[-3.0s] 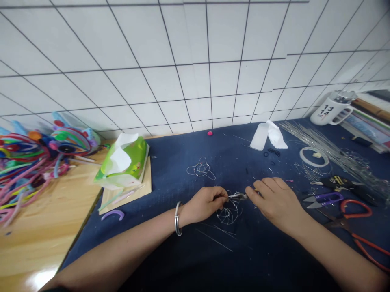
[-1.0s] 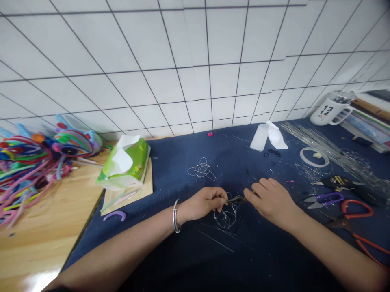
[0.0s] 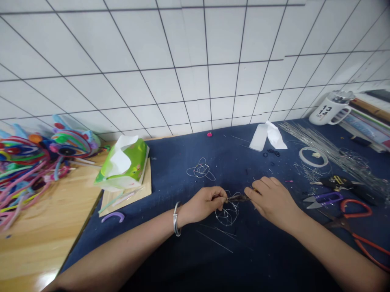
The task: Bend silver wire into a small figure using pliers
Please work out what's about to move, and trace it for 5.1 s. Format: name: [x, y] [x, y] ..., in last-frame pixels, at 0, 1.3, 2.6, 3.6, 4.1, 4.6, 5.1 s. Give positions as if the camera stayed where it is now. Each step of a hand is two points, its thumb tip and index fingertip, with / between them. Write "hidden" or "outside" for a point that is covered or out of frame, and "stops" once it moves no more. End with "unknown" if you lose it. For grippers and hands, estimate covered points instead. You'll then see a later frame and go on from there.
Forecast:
right hand: [254, 195]/[247, 191] [251, 199]/[247, 196] [251, 198]/[246, 195] [249, 199]/[248, 197] [249, 201]/[247, 200] [251, 198]/[247, 194] [253, 197]/[247, 193]

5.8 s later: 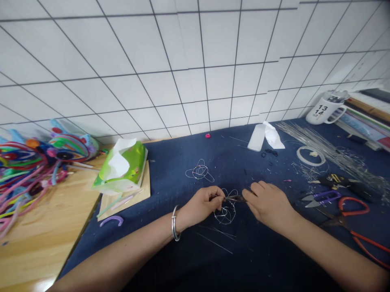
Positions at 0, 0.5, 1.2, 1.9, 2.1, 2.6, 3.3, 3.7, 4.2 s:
yellow-handled pliers: [243, 199] [244, 196] [244, 197] [244, 197] [244, 197] [243, 199] [243, 198] [248, 193] [254, 192]
right hand: [251, 198]/[247, 196] [252, 196]/[247, 191] [252, 196]/[245, 191] [251, 197]/[248, 195] [251, 197]/[247, 194] [252, 197]/[247, 195] [252, 198]/[246, 195] [251, 196]/[248, 193] [262, 193]/[257, 190]

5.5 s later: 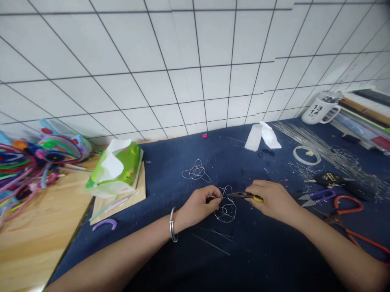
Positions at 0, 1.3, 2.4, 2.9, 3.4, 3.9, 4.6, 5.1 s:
yellow-handled pliers: [247, 195] [246, 194] [244, 195] [243, 195] [242, 194] [240, 195] stops
left hand: [220, 200]/[223, 201] [222, 200]/[223, 195] [222, 200]/[223, 194] [222, 200]/[222, 194] [221, 201]/[222, 193] [221, 202]/[225, 190] [221, 201]/[224, 192] [221, 204]/[221, 197]

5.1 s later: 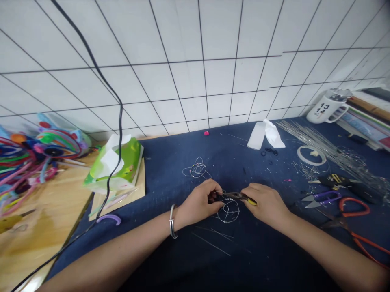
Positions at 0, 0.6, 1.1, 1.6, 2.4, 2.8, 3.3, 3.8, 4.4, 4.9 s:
right hand: [245, 198]/[243, 197] [248, 200]/[247, 200] [249, 198]/[247, 197] [246, 200]/[247, 200] [249, 203]/[250, 205] [248, 202]/[251, 204] [250, 203]/[250, 205] [250, 202]/[252, 204] [251, 201]/[252, 203] [248, 201]/[249, 203]

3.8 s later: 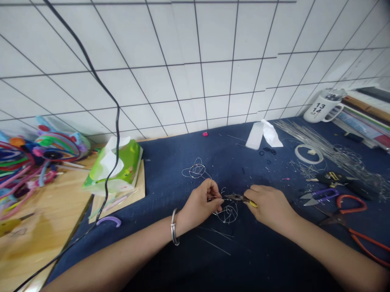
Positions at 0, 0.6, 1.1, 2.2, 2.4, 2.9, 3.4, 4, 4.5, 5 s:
round silver wire figure: [227, 208] [226, 206] [224, 206] [221, 204] [221, 204] [222, 202] [225, 201] [229, 201] stops
left hand: [222, 200]/[219, 195] [222, 198]/[220, 193] [225, 197]/[226, 197] [219, 190]/[219, 193] [219, 190]/[219, 191] [219, 190]/[217, 194] [221, 192]/[220, 196] [222, 201]/[226, 202] [222, 204]/[225, 205] [221, 203]/[227, 206]
right hand: [248, 200]/[251, 203] [250, 200]/[251, 202] [247, 200]/[248, 202] [248, 200]/[247, 200] [248, 199]/[247, 198] [249, 198]/[247, 196] [252, 195]/[247, 188] [256, 194]/[248, 189] [255, 196]/[250, 194] [256, 194]/[251, 192]

